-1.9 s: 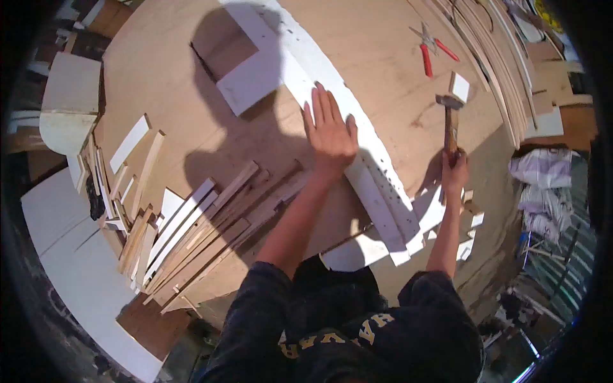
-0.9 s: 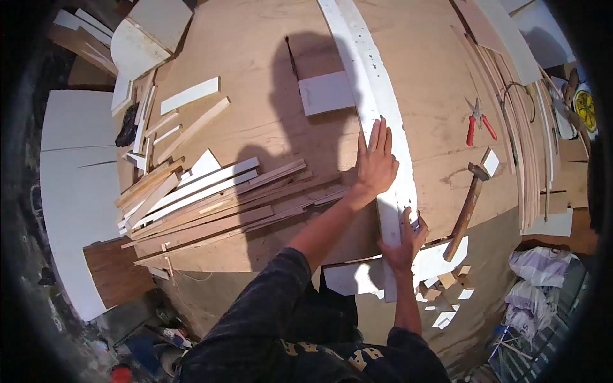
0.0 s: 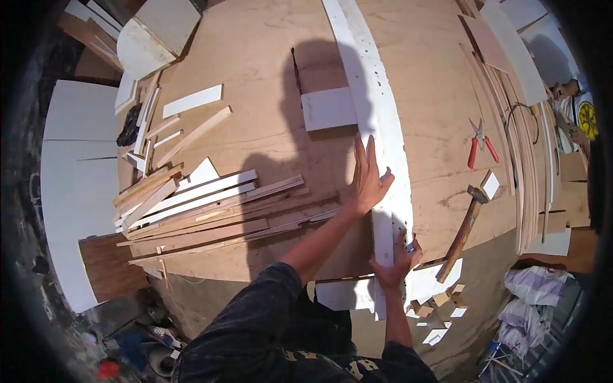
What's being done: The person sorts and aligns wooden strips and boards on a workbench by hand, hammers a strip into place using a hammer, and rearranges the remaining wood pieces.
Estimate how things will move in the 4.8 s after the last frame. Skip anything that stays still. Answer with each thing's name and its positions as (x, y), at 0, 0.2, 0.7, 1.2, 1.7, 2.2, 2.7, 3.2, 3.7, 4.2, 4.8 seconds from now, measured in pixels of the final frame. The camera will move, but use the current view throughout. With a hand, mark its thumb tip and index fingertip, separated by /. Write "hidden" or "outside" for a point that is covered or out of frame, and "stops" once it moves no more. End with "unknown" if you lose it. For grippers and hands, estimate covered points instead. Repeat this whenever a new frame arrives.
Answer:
wooden-handled hammer: (464, 232) (464, 232) (464, 232) (464, 232) (464, 232) (464, 232) (464, 232) (464, 232) (464, 232) (464, 232) (473, 193)
small square white board: (329, 108) (329, 108) (329, 108) (326, 106) (322, 101) (316, 65) (316, 68) (322, 103) (325, 143) (317, 170) (317, 170)
long white board with nail holes: (384, 129) (381, 127) (378, 125) (365, 116) (365, 116) (365, 116) (365, 116) (365, 116) (365, 116) (382, 129) (379, 113)
left hand: (390, 169)/(368, 137) (358, 150)/(336, 129) (347, 154)/(336, 126) (344, 154)/(333, 124) (342, 142)/(329, 112) (353, 140)/(340, 109) (348, 140)/(333, 111) (330, 155)/(322, 129) (325, 172)/(320, 144) (390, 143)/(385, 119) (403, 145)/(378, 115)
right hand: (373, 260)/(405, 231) (371, 257)/(404, 230) (368, 255)/(400, 230) (356, 159)/(349, 133) (341, 117)/(325, 85) (334, 74)/(323, 53) (336, 81)/(324, 57) (344, 119)/(333, 91) (347, 158)/(330, 122) (407, 203)/(420, 189) (452, 210)/(461, 198)

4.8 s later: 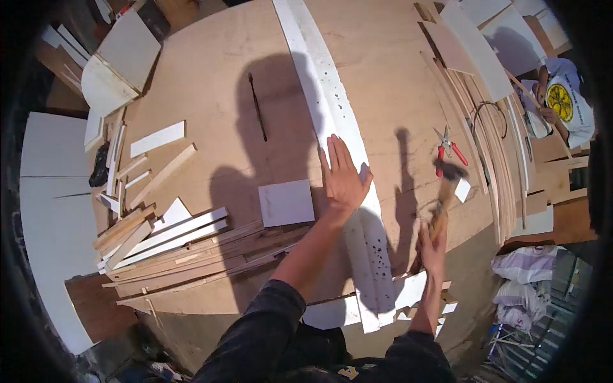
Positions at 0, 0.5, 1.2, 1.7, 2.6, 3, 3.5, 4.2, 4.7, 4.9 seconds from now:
wooden-handled hammer: (443, 204) (355, 113) (359, 107) (359, 111) (367, 119) (363, 120) (357, 123) (348, 87) (364, 121) (367, 119)
long white board with nail holes: (340, 139) (331, 126) (331, 125) (333, 125) stops
right hand: (423, 223)/(431, 210) (364, 125)/(366, 116) (367, 122)/(371, 113) (370, 122)/(373, 113) (373, 137)/(377, 127) (372, 137)/(374, 129) (367, 134)/(371, 128) (351, 93)/(356, 93) (371, 136)/(373, 129) (373, 134)/(375, 128)

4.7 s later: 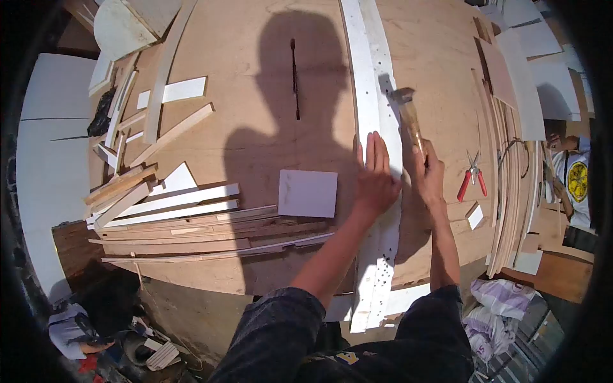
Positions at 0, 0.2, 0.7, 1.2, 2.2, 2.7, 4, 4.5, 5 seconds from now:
wooden-handled hammer: (413, 128) (416, 128) (435, 147) (404, 286) (397, 283) (425, 251) (419, 261) stops
small square white board: (307, 193) (307, 193) (307, 193) (307, 193) (307, 193) (307, 193) (432, 238) stops
long white board with nail holes: (377, 124) (378, 124) (380, 138) (381, 175) (383, 185) (384, 184) (374, 132) stops
bunch of white-faced wooden strips: (172, 204) (172, 204) (172, 204) (172, 204) (172, 204) (172, 204) (172, 204) (172, 204) (146, 216)
bundle of long thin wooden strips: (211, 236) (211, 236) (211, 236) (211, 236) (211, 236) (211, 236) (193, 226) (190, 226) (174, 231)
left hand: (398, 180)/(380, 139) (398, 178)/(380, 138) (393, 179)/(381, 144) (387, 210)/(389, 183) (386, 212)/(388, 187) (384, 220)/(384, 195) (251, 245)/(245, 216) (175, 257)/(162, 238) (159, 254)/(157, 244)
right hand: (416, 147)/(418, 139) (418, 146)/(420, 139) (437, 172)/(436, 165) (398, 304)/(397, 299) (391, 299)/(398, 291) (419, 267)/(429, 260) (417, 246)/(440, 241) (243, 263)/(236, 247) (195, 220)/(193, 206)

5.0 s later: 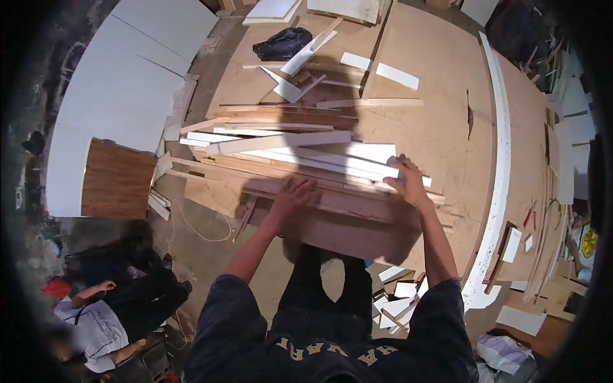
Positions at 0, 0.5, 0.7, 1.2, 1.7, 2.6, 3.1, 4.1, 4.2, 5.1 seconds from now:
bunch of white-faced wooden strips: (311, 159) (309, 160) (313, 159) (292, 180) (467, 178) (499, 200) (498, 211) stops
short white-faced wooden strip: hidden hidden hidden (292, 145) (292, 145) (292, 145) (307, 153) (390, 130) (400, 149) (501, 188)
plain wooden strip: hidden hidden hidden hidden hidden (291, 137) (279, 129) (324, 119) (357, 138) (484, 241)
bundle of long thin wooden strips: (302, 191) (308, 190) (308, 190) (308, 190) (308, 190) (308, 190) (308, 190) (308, 190) (308, 190) (323, 187)
left hand: (307, 203)/(318, 191) (300, 209)/(308, 185) (302, 210)/(307, 185) (288, 170)/(296, 167) (447, 230)/(440, 212) (344, 207)/(347, 192) (303, 149)/(311, 133) (330, 105)/(333, 109) (363, 117)/(364, 116) (409, 226)/(426, 197)
right hand: (390, 179)/(393, 166) (382, 183)/(382, 165) (385, 187)/(383, 167) (403, 285)/(404, 264) (415, 298)/(432, 289) (471, 254)/(487, 250) (367, 181)/(369, 165) (404, 142)/(399, 139) (411, 154)/(400, 151) (486, 239)/(493, 237)

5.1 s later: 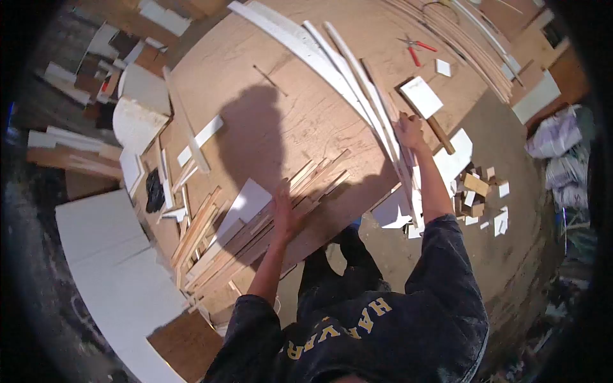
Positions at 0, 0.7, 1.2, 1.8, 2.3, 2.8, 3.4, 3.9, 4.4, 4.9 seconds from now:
plain wooden strip: (391, 129) (353, 94) hidden hidden hidden hidden hidden hidden hidden hidden
bundle of long thin wooden strips: (263, 230) (264, 238) (260, 248) (265, 250) (265, 263) (213, 278) (190, 333) (189, 331) (220, 286) (235, 262)
long white-faced wooden strip: hidden hidden hidden hidden hidden hidden hidden (194, 347) (198, 335) (205, 308)
left hand: (305, 208)/(288, 183) (279, 235)/(264, 216) (260, 247)/(251, 234) (257, 259)/(248, 250) (264, 264)/(257, 254) (225, 294)/(196, 280) (200, 342)/(198, 334) (199, 349)/(199, 346) (195, 332)/(196, 333) (209, 311)/(208, 310)
right hand: (393, 125)/(399, 113) (298, 207)/(275, 195) (297, 218)/(274, 205) (291, 220)/(279, 217) (300, 234)/(285, 222) (274, 276)/(274, 264) (235, 339)/(243, 332) (222, 349)/(225, 344) (235, 303)/(238, 299) (240, 273)/(243, 266)

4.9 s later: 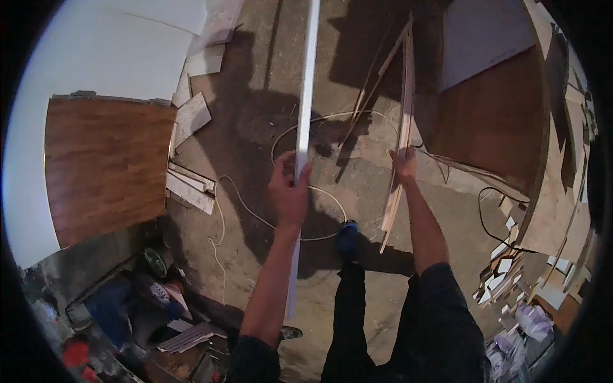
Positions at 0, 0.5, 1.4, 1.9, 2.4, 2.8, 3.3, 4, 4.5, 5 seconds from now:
bundle of long thin wooden strips: (404, 129) (444, 224) (444, 224) (444, 224) (444, 224) (444, 224) (444, 224) hidden hidden hidden
long white-faced wooden strip: (303, 144) (378, 93) hidden hidden hidden (512, 42) (433, 63) hidden hidden hidden
left hand: (306, 163)/(297, 155) (346, 190)/(339, 163) unknown
right hand: (391, 150)/(403, 147) (363, 139)/(357, 119) unknown

